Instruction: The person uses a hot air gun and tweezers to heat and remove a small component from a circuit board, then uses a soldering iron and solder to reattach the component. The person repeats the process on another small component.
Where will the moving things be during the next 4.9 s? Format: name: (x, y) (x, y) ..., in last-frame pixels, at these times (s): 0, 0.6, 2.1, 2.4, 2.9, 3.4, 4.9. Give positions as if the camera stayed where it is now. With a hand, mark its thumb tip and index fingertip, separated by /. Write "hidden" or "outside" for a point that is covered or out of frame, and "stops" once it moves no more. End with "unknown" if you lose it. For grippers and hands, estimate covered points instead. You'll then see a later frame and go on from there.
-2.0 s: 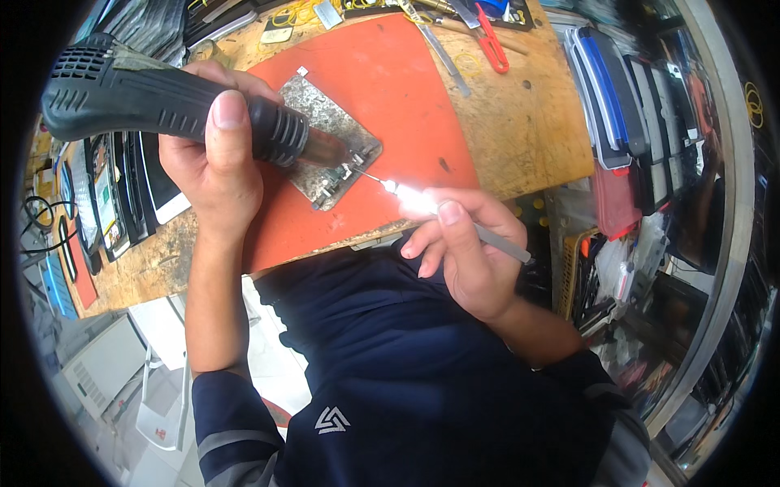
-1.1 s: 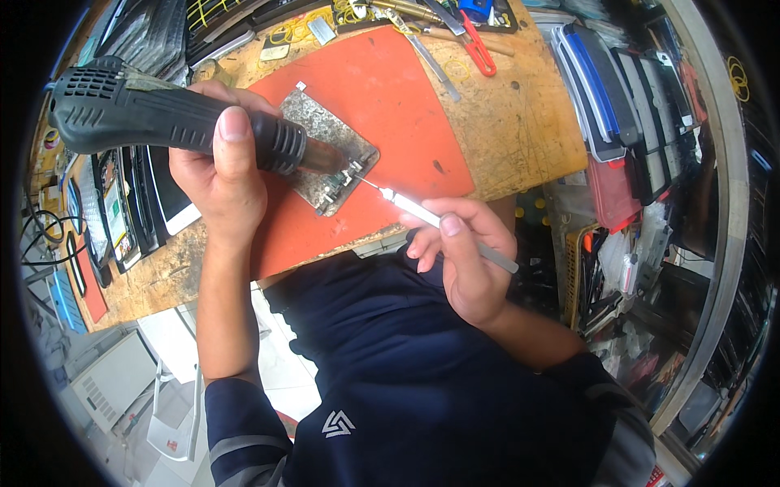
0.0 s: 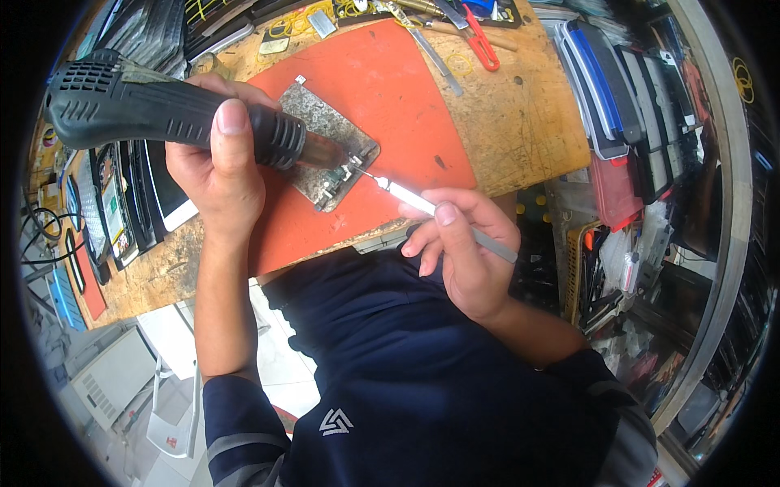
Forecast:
metal tweezers: (436, 213) hidden (435, 214) (435, 214) (432, 221) (433, 217) (424, 224)

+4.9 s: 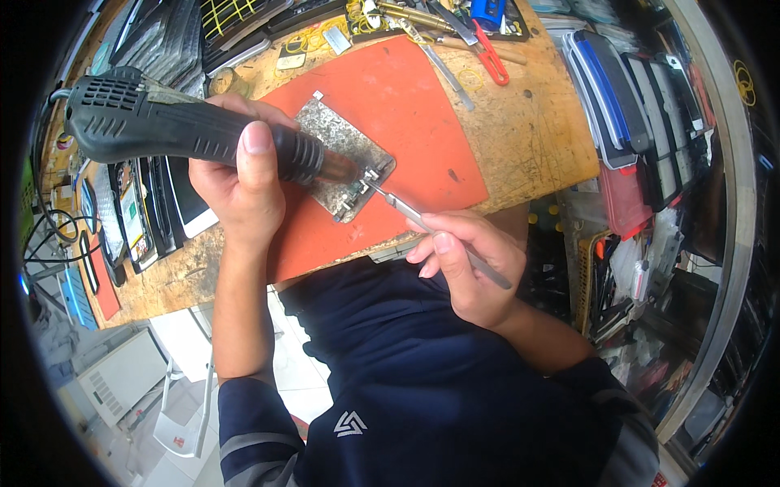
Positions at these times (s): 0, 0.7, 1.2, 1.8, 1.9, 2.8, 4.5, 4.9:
black hot air gun: (201, 131) (199, 132) (198, 133) (165, 142) (127, 148) hidden hidden hidden
metal tweezers: (438, 235) (442, 234) (421, 234) (482, 184) (482, 153) (495, 88) (504, 91) (504, 91)
tiny silver component: hidden hidden (366, 186) (409, 114) (416, 80) hidden (399, 103) (399, 103)
left hand: (259, 118)/(262, 120) (257, 119)/(254, 117) (252, 121)/(252, 118) (168, 134)/(186, 95) (101, 166)/(119, 123) unknown
right hand: (437, 237)/(422, 215) (438, 237)/(424, 217) (425, 248)/(415, 232) (476, 188)/(465, 165) (463, 165)/(455, 137) (524, 118)/(523, 104) (577, 127)/(574, 131) (568, 126)/(566, 129)

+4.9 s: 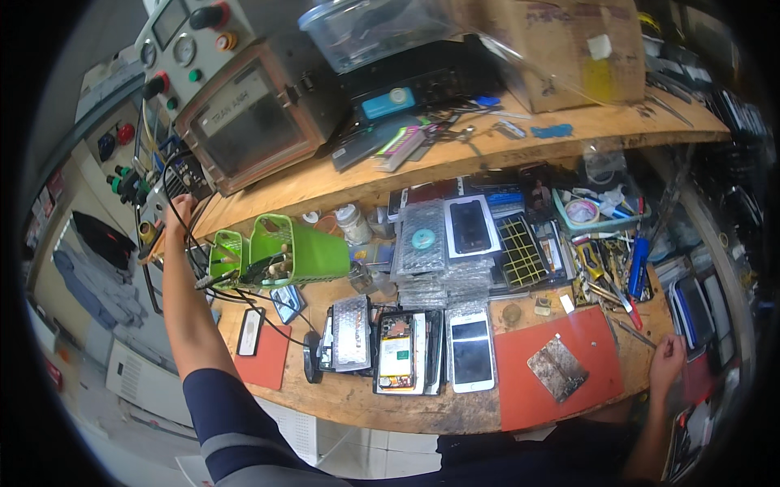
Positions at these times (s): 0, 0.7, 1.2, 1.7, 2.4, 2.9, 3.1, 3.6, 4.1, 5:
soldering iron with black handle: hidden hidden (537, 362) (629, 375) (622, 375) (601, 392) (609, 382) (657, 330) stops
small teal spool of solder wire: (423, 240) (423, 240) (423, 240) (423, 240) (516, 391) (542, 415) (539, 408) (532, 393) (530, 406) (545, 394)
right hand: (667, 341)/(665, 343) (672, 333)/(673, 328) (505, 428)/(506, 413) (615, 407)/(627, 384) (602, 399)/(611, 390) (575, 416)/(591, 410) (587, 410)/(601, 402) (650, 354)/(644, 337) (628, 313)/(629, 301) (595, 370)/(574, 385)

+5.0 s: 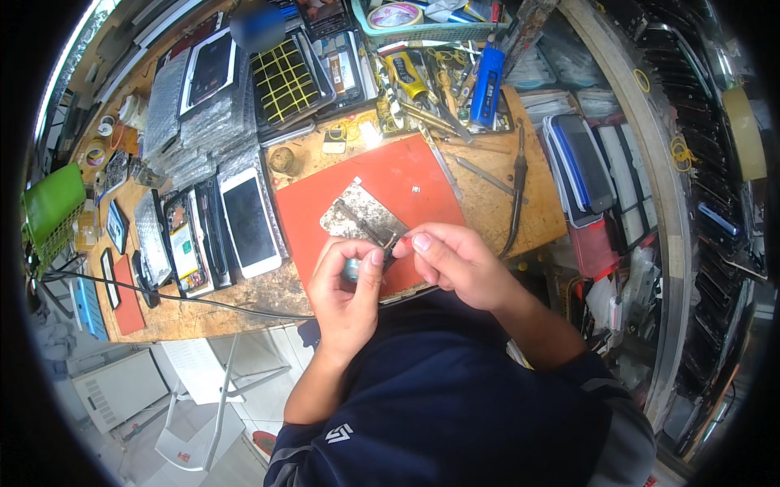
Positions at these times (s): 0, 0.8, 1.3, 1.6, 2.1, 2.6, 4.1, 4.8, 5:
soldering iron with black handle: (520, 174) (520, 174) (520, 174) (520, 174) (520, 174) (520, 174) (520, 174) (548, 207) (551, 198)
small teal spool of solder wire: (352, 269) (348, 295) (313, 295) hidden hidden hidden hidden (352, 291) (352, 290)
left hand: (378, 251)/(376, 253) (375, 280)/(371, 282) (331, 276)/(329, 280) (247, 197)/(241, 195) (259, 164)/(252, 162) (262, 168)/(255, 165) (254, 169)/(249, 166) (371, 270)/(366, 276) (369, 266)/(363, 274)
right hand: (416, 237)/(394, 255) (427, 222)/(429, 205) (459, 239)/(457, 239) (546, 188)/(546, 184) (546, 210)/(546, 197) (545, 213)/(543, 202) (541, 212)/(540, 198) (536, 199)/(539, 186) (539, 221)/(550, 199)

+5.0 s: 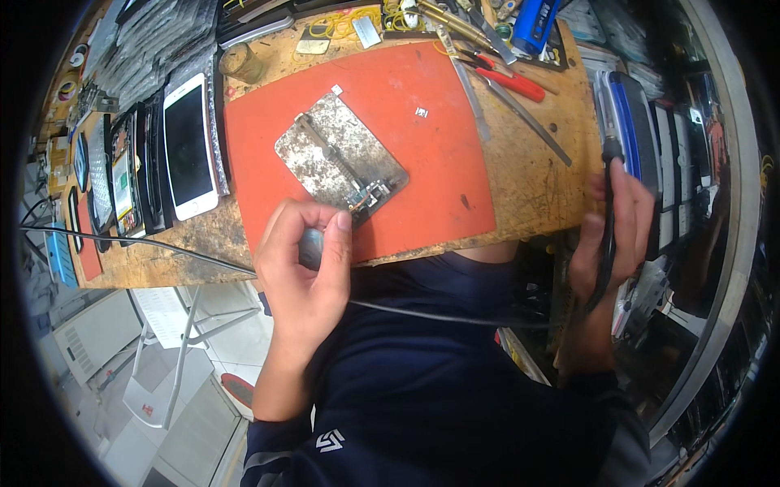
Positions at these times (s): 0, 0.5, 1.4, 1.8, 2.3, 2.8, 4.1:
soldering iron with black handle: (612, 170) (451, 255) (436, 258) (432, 260) (425, 264) stops
right hand: (585, 197)/(604, 171) (459, 289)/(457, 258) (448, 283)/(448, 252) (443, 288)/(448, 258) (435, 294)/(442, 262) (436, 294)/(441, 262) (441, 296)/(446, 265)

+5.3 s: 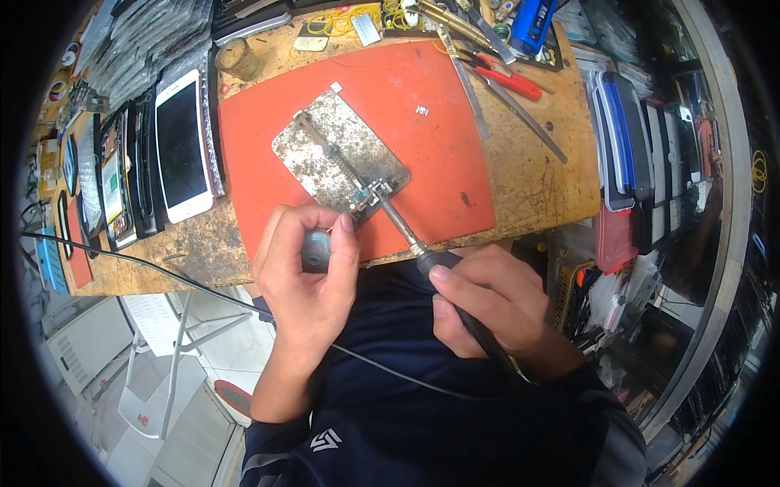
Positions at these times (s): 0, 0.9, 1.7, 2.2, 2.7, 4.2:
left hand: (342, 221)/(331, 226) (341, 222)/(332, 225) (353, 231)/(342, 235) (354, 232)/(345, 236) (354, 232)/(344, 234) (346, 229)/(337, 232)

